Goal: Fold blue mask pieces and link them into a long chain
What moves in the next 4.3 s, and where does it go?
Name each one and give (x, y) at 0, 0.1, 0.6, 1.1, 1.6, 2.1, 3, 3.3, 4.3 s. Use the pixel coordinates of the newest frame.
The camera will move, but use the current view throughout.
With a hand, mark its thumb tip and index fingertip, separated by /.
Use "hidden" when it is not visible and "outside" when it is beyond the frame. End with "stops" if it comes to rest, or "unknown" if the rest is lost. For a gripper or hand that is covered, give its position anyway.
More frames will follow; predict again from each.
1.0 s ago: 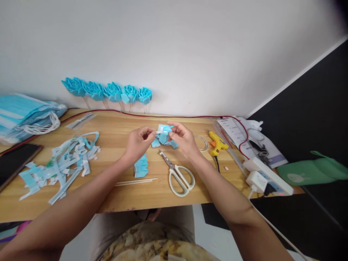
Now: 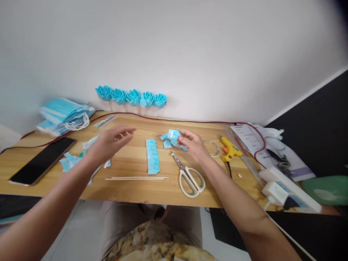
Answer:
left hand: (133, 135)/(135, 131) (155, 138)/(157, 134) (174, 131)/(169, 136) (172, 132)/(168, 135) (172, 137)/(174, 137) (171, 138)/(172, 140) (171, 138)/(172, 142) (174, 137)/(172, 140) (177, 138)/(172, 141)
right hand: (178, 138)/(175, 132) (177, 138)/(175, 132) (184, 131)/(179, 133) (177, 137)/(180, 142) (176, 138)/(180, 143) (177, 140)/(180, 144) (177, 140)/(180, 144) (177, 139)/(181, 144) (175, 141)/(174, 142)

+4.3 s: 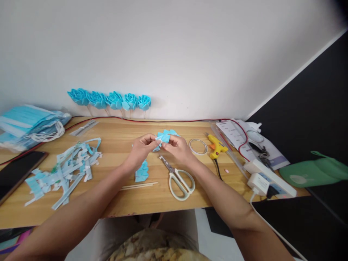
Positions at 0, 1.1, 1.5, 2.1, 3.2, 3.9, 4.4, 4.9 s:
left hand: (162, 141)/(158, 145) (160, 141)/(161, 142) (158, 141)/(159, 145) (156, 136)/(157, 142) (160, 138)/(155, 145) (159, 141)/(161, 141) (159, 141)/(160, 144) (154, 135)/(156, 138)
right hand: (161, 144)/(160, 145) (163, 143)/(168, 147) stops

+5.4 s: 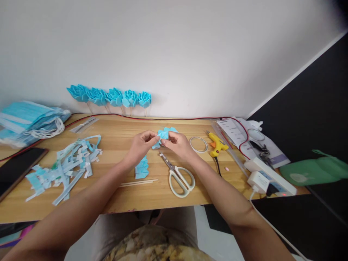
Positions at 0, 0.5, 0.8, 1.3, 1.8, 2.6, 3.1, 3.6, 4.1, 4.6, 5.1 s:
folded blue mask petal: (163, 135) (161, 132) (160, 134) (161, 135) (160, 135) (160, 135) (160, 133) (161, 136) (162, 134) (163, 135) (168, 128)
left hand: (161, 137)/(158, 141) (158, 136)/(156, 139) (161, 138)/(159, 140) (161, 140)/(158, 142) (162, 139)/(157, 142) (159, 138)/(156, 140) (157, 137)/(154, 142) (159, 139)/(155, 142) (159, 136)/(157, 138) (158, 139)/(158, 140) (152, 133)/(153, 135)
right hand: (162, 140)/(168, 144) (169, 134)/(167, 133) (163, 138)/(161, 140) (163, 139)/(163, 144) (164, 138)/(163, 144) (165, 137)/(162, 142) (171, 130)/(166, 132) (165, 137)/(164, 138) (166, 135)/(165, 138) (166, 136)/(166, 139) (172, 129)/(172, 132)

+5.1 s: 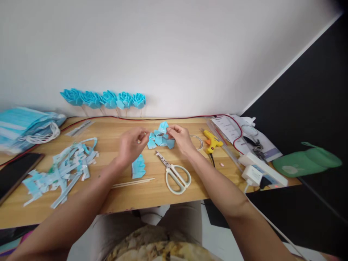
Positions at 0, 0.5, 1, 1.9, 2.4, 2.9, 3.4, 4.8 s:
folded blue mask petal: (163, 128) (161, 128) (160, 129) (157, 133) (154, 138) (150, 140) (144, 144) (134, 141)
chain of linked blue mask petals: (139, 166) (139, 166) (139, 166) (134, 146) (133, 144) (131, 142) stops
left hand: (147, 133)/(149, 134) (69, 141)/(69, 143) (69, 139)/(66, 134) (126, 130)/(127, 134) (135, 151)/(135, 154) unknown
right hand: (167, 128)/(167, 131) (165, 129)/(166, 131) (164, 130)/(166, 132) (160, 134)/(161, 134) (157, 138)/(160, 136) (155, 140)/(157, 140) (151, 144)/(149, 145) (141, 144)/(139, 143)

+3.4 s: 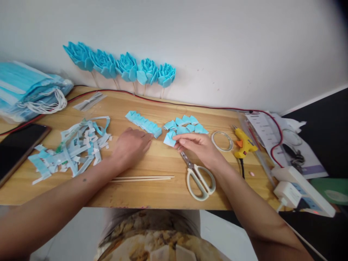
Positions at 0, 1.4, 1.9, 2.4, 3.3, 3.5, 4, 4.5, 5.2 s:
folded blue mask petal: (170, 138) (154, 131) (154, 131) (155, 131) (157, 132) stops
right hand: (178, 140)/(172, 139) (163, 136)/(158, 132) (162, 137)/(157, 133) (162, 138)/(156, 134) (171, 133)/(156, 130) (174, 132)/(158, 129) (180, 133)/(164, 131) (176, 136)/(161, 137) (172, 136)/(158, 140)

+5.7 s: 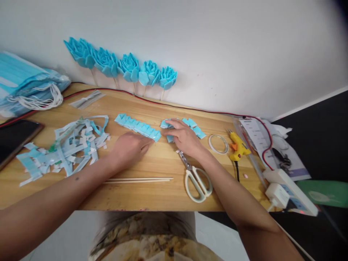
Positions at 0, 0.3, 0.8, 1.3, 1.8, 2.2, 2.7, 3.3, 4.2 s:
left hand: (149, 144)/(151, 148) (143, 139)/(148, 140) (145, 140)/(147, 141) (147, 136)/(150, 137) (132, 120)/(130, 126) (106, 170)/(106, 167) (86, 235)/(97, 220) (107, 222)/(114, 210) (93, 221)/(97, 217)
right hand: (176, 135)/(161, 136) (174, 135)/(158, 131) (168, 136)/(152, 134) (185, 128)/(171, 119) (189, 127)/(177, 120) (183, 127)/(173, 123) (179, 129)/(169, 127) (181, 129)/(171, 128) (187, 134)/(178, 132)

